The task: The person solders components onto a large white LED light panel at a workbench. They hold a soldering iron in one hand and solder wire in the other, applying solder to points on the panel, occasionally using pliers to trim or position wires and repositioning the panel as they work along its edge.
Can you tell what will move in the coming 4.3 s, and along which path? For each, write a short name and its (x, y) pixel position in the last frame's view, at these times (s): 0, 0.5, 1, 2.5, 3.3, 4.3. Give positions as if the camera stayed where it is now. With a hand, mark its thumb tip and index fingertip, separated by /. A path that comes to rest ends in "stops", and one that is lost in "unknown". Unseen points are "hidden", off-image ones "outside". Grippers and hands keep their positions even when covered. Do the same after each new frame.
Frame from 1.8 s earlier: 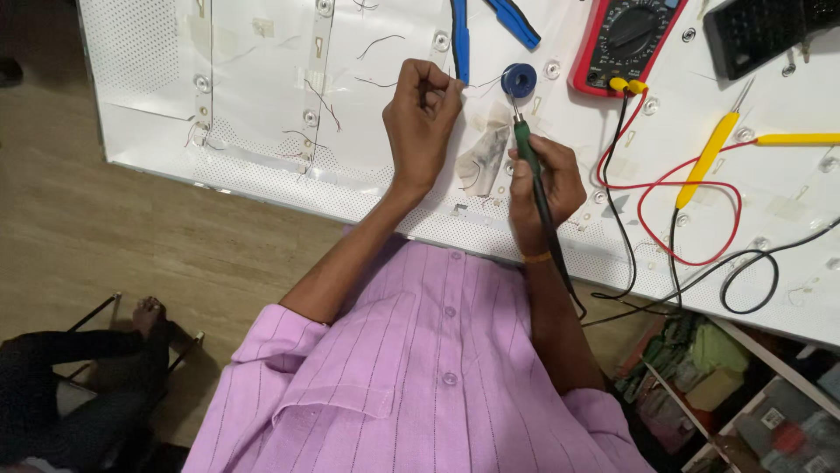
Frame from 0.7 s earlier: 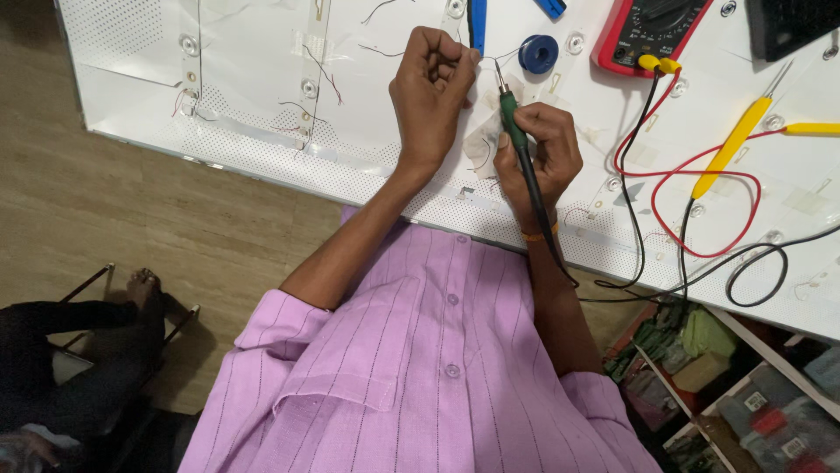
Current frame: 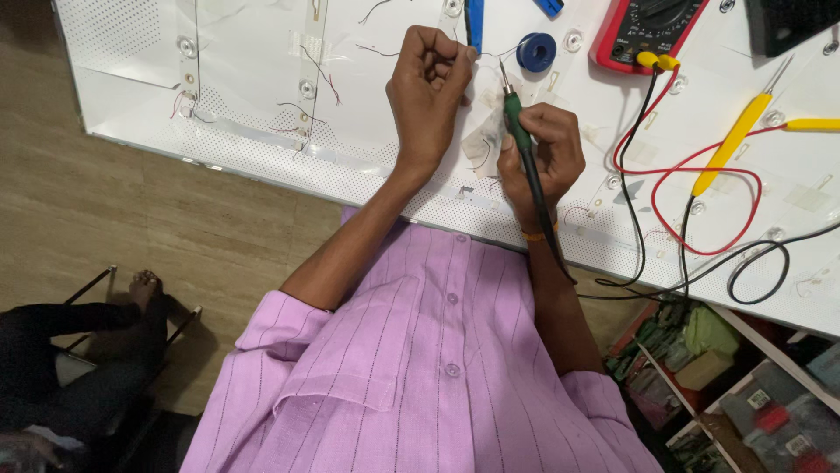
green and black soldering iron: (518, 129) (667, 276) (616, 383) (495, 173) (493, 180) (470, 187)
short thin wire piece: (482, 54) (403, 52) hidden (403, 168) (417, 145) (416, 155)
left hand: (471, 45)/(456, 50) (398, 74)/(383, 66) (357, 143)/(360, 124) (409, 167)/(400, 164) (416, 133)/(407, 142) (420, 137)/(407, 146)
right hand: (511, 135)/(526, 117) (656, 284)/(684, 270) (624, 389)/(636, 377) (494, 180)/(487, 164) (492, 189)/(487, 172) (472, 190)/(460, 180)

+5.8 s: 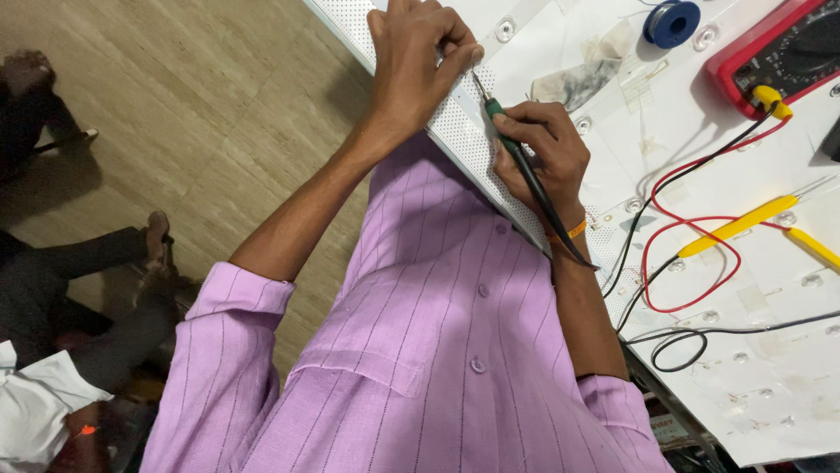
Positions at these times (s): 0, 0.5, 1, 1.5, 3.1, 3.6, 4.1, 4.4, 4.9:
green and black soldering iron: (505, 131) (582, 146) (752, 185) (689, 229) hidden (705, 138) (763, 129) (720, 113) (703, 81)
short thin wire piece: hidden hidden hidden hidden hidden hidden (697, 73) (667, 72) (626, 51)
left hand: (480, 49)/(465, 53) outside/(444, 2) (569, 29)/(560, 11) outside (564, 59)/(559, 54) (615, 79)/(637, 25) (688, 66)/(695, 56) (652, 65)/(652, 63) (604, 47)/(608, 39)
right hand: (504, 142)/(501, 118) (567, 152)/(589, 135) (755, 195)/(775, 164) (691, 245)/(710, 218) outside (665, 72)/(754, 84) (683, 90)/(760, 95) (651, 84)/(714, 80) (625, 68)/(683, 66)

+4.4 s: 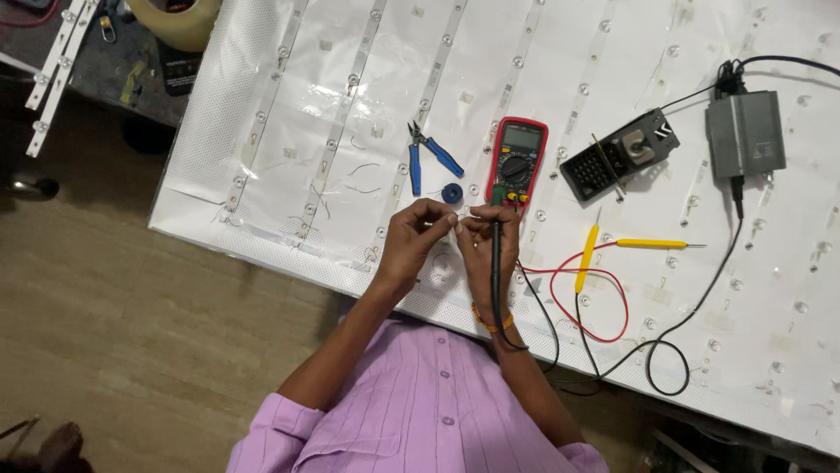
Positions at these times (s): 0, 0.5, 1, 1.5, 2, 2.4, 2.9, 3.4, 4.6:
green and black soldering iron: (496, 221) (472, 214) (471, 236) (454, 182) (467, 220) (450, 250) (441, 249) (440, 248) (451, 253)
short thin wire piece: (459, 218) (433, 220) (412, 207) stops
left hand: (450, 219)/(453, 218) (425, 224)/(426, 220) (408, 211)/(404, 206) (411, 211)/(407, 205) (412, 215)/(409, 209) (415, 215)/(409, 209) (413, 215)/(409, 209) (413, 215)/(409, 209) (406, 201)/(401, 202)
right hand: (458, 226)/(479, 211) (438, 227)/(456, 214) (466, 243)/(473, 225) (440, 198)/(442, 179) (462, 228)/(472, 208) (443, 252)/(452, 240) (435, 252)/(439, 241) (434, 252)/(438, 240) (445, 257)/(454, 244)

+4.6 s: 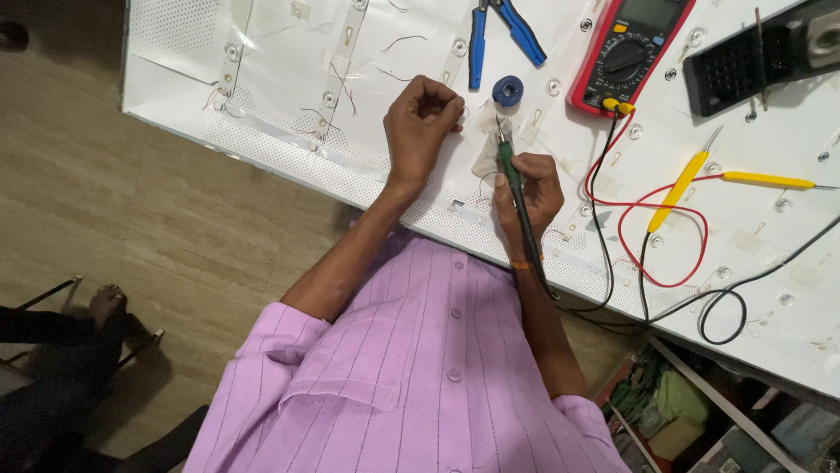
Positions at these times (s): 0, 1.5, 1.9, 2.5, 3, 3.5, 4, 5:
green and black soldering iron: (511, 173) (541, 141) (552, 147) (549, 160) (564, 161) (526, 160) (505, 157) (502, 158)
short thin wire piece: (469, 109) (486, 163) (495, 160) (492, 175) (479, 176) (475, 119) stops
left hand: (460, 99)/(453, 99) (480, 155)/(471, 144) (489, 176)/(489, 143) (489, 186)/(484, 185) (470, 168)/(463, 170) (467, 124)/(458, 123) (470, 124)/(459, 121) (471, 119)/(462, 118)
right hand: (501, 177)/(516, 162) (496, 165)/(530, 153) (506, 162)/(543, 157) (501, 172)/(535, 174) (532, 169)/(547, 170) (514, 165)/(535, 149) (498, 164)/(509, 151) (495, 166)/(501, 154)

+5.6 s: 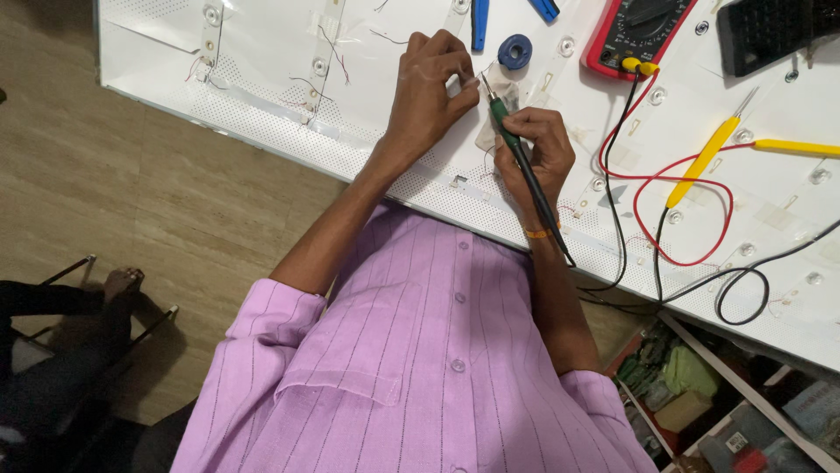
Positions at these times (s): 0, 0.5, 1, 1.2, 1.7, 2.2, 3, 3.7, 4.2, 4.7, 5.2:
green and black soldering iron: (507, 130) (563, 163) (560, 169) (548, 40) outside (523, 116) (421, 310) (422, 329) (442, 335) (468, 304) (461, 276)
blue-handled cutting pliers: (505, 11) (505, 11) (505, 11) (505, 11) outside (457, 140) (357, 356) (365, 373) (383, 374) (412, 362) (410, 344)
short thin wire piece: (480, 79) (446, 111) (438, 164) (428, 155) (385, 162) (381, 175) (343, 315) (349, 337) (331, 292) (399, 304) (407, 302)
left hand: (478, 85)/(467, 80) (442, 120)/(438, 116) (436, 171)/(427, 173) (422, 161)/(419, 163) (372, 164)/(376, 170) (375, 182)/(377, 182) (335, 328)/(335, 315) (340, 343)/(343, 336) (330, 306)/(337, 292) (379, 290)/(373, 287) (377, 333)/(362, 308)
right hand: (501, 139)/(508, 126) (552, 174)/(571, 161) (551, 190)/(552, 163) (475, 75)/(520, 47) (489, 9)/outside (489, 152)/(520, 134) (387, 337)/(419, 323) (397, 350)/(420, 336) (409, 347)/(438, 341) (409, 319)/(455, 319) (419, 306)/(445, 302)

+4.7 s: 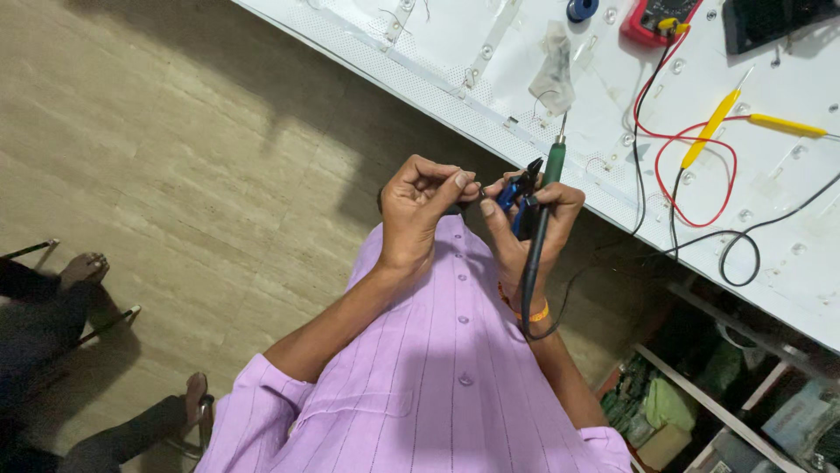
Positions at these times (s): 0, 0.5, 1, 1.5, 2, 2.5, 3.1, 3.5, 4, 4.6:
green and black soldering iron: (551, 179) (542, 158) (518, 159) (486, 196) (464, 206) (458, 202) (618, 158) (685, 81) (694, 88) (629, 146)
blue-handled cutting pliers: (520, 194) (513, 188) (490, 192) (467, 218) (444, 223) (440, 220) (588, 162) (650, 94) (659, 106) (672, 96)
short thin wire piece: (479, 188) (485, 188) (464, 195) (446, 188) (424, 191) (419, 186) (453, 153) (544, 138) hidden hidden
left hand: (459, 177)/(453, 175) (464, 203)/(463, 162) (456, 200)/(457, 190) (433, 183)/(435, 171) (416, 189)/(418, 177) (406, 185)/(411, 173) (443, 157)/(445, 149) (536, 145)/(539, 137) stops
right hand: (486, 203)/(537, 195) (492, 199)/(527, 180) (474, 201)/(509, 184) (451, 218)/(470, 198) (432, 223)/(453, 205) (428, 222)/(448, 208) (568, 168)/(604, 154) (630, 100)/(666, 80) (633, 101)/(673, 88) (618, 154)/(613, 149)

